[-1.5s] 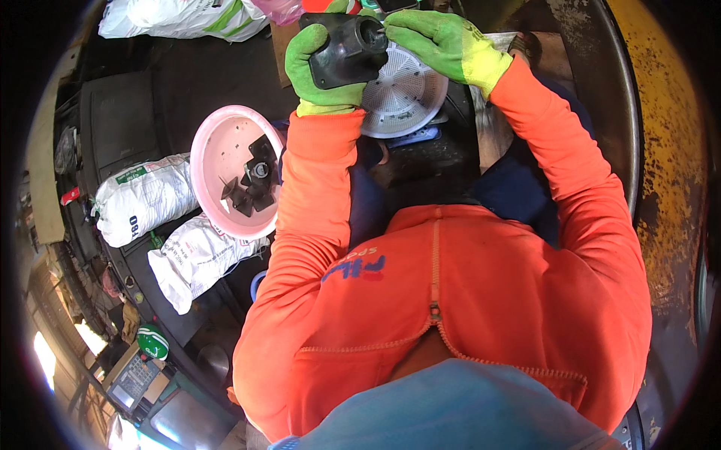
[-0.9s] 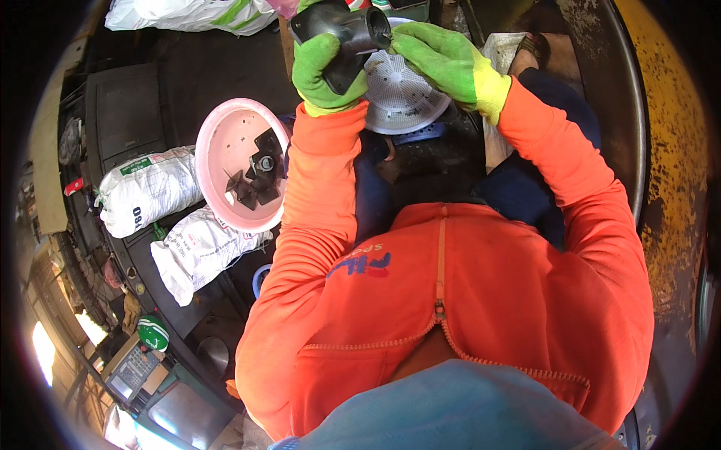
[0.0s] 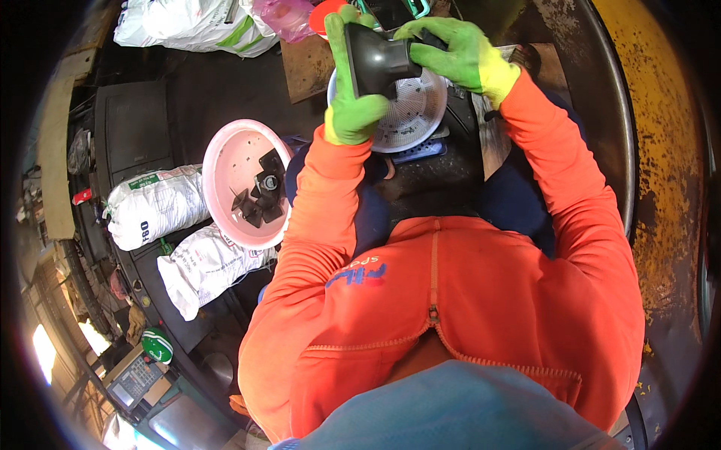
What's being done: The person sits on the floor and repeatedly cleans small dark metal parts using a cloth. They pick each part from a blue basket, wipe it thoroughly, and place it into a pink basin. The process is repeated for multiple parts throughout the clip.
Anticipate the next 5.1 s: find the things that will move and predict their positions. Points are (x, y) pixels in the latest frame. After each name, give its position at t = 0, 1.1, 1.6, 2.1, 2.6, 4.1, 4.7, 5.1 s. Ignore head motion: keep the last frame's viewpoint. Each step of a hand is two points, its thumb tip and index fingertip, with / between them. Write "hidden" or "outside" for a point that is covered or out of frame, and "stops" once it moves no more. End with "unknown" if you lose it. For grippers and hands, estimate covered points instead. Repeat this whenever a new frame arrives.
black flanged tube part: (376, 60) (341, 73) (335, 73) (360, 82) (323, 65) hidden hidden hidden
small black-handled trimming knife: (431, 42) (384, 61) (385, 76) (432, 115) (440, 54) (458, 91) outside outside
left hand: (381, 93)/(353, 20) (311, 68)/(337, 24) (331, 87)/(317, 22) (396, 118)/(344, 47) (295, 75)/(298, 17) (289, 257)/(289, 254) (278, 47)/(302, 64) (342, 45)/(374, 41)
right hand: (413, 51)/(395, 37) (396, 74)/(384, 57) (388, 88)/(375, 78) (406, 86)/(399, 112) (432, 28)/(414, 35) (427, 62)/(424, 66) outside outside

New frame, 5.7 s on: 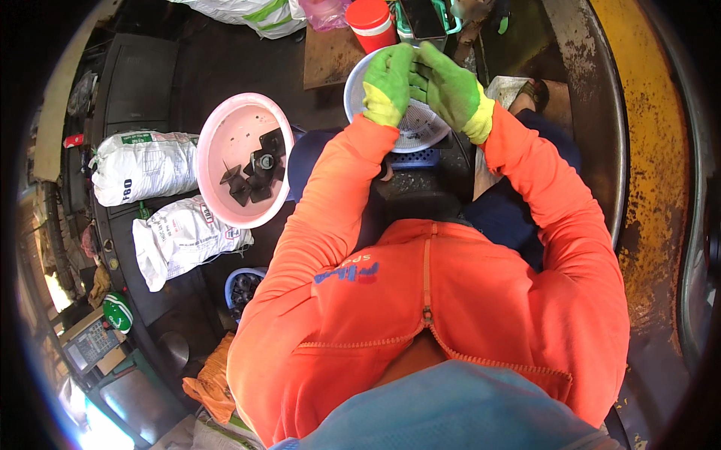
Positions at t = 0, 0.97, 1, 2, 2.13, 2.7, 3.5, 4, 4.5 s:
green and yellow work glove: (451, 90) (399, 69) (369, 57) (427, 67) stops
left hand: (407, 54)/(410, 52) (311, 36)/(331, 38) (300, 38)/(322, 37) (383, 67)/(389, 76) (378, 47)/(390, 54) (434, 75)/(435, 48) (409, 70)/(425, 54) (386, 54)/(417, 49) (394, 59)/(409, 47)
right hand: (424, 47)/(398, 52) (444, 79)/(417, 67) (453, 76)/(426, 66) (486, 28)/(474, 22) (512, 15)/(470, 14) (445, 82)/(422, 33) (448, 98)/(415, 61) (447, 98)/(418, 50) (530, 25)/(464, 5)

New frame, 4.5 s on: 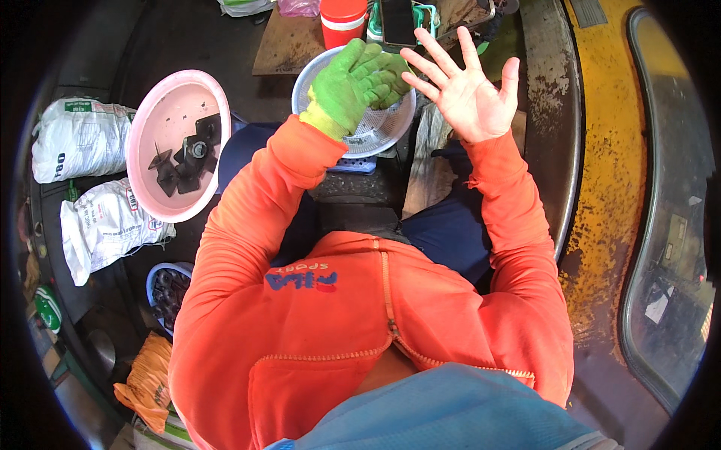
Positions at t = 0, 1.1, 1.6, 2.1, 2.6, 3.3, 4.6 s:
left hand: (365, 60)/(382, 49) (440, 147)/(441, 76) (440, 168)/(457, 103) (438, 162)/(457, 108) (441, 154)/(455, 95) (403, 175)/(412, 148) (374, 154)/(377, 129)
right hand: (519, 58)/(458, 22) (524, 63)/(472, 31) (512, 62)/(459, 33) (520, 59)/(460, 24) (493, 52)/(436, 32) (570, 64)/(524, 23) (523, 173)/(547, 157)

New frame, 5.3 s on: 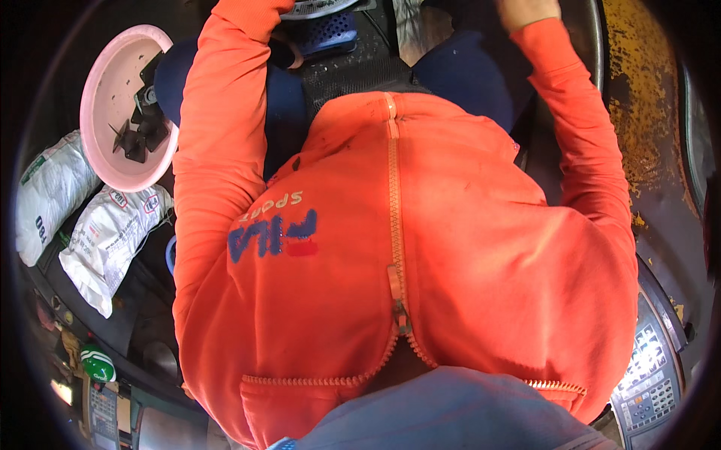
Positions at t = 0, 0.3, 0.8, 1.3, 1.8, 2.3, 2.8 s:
left hand: (331, 4)/outside (325, 6)/outside (338, 7)/outside (348, 5)/outside (362, 10)/outside outside (357, 2)/outside
right hand: (493, 3)/outside (446, 31)/(449, 9) (385, 46)/(356, 62) (345, 88)/(322, 86) (356, 79)/(336, 65) (360, 54)/(338, 32) (362, 66)/(338, 44)

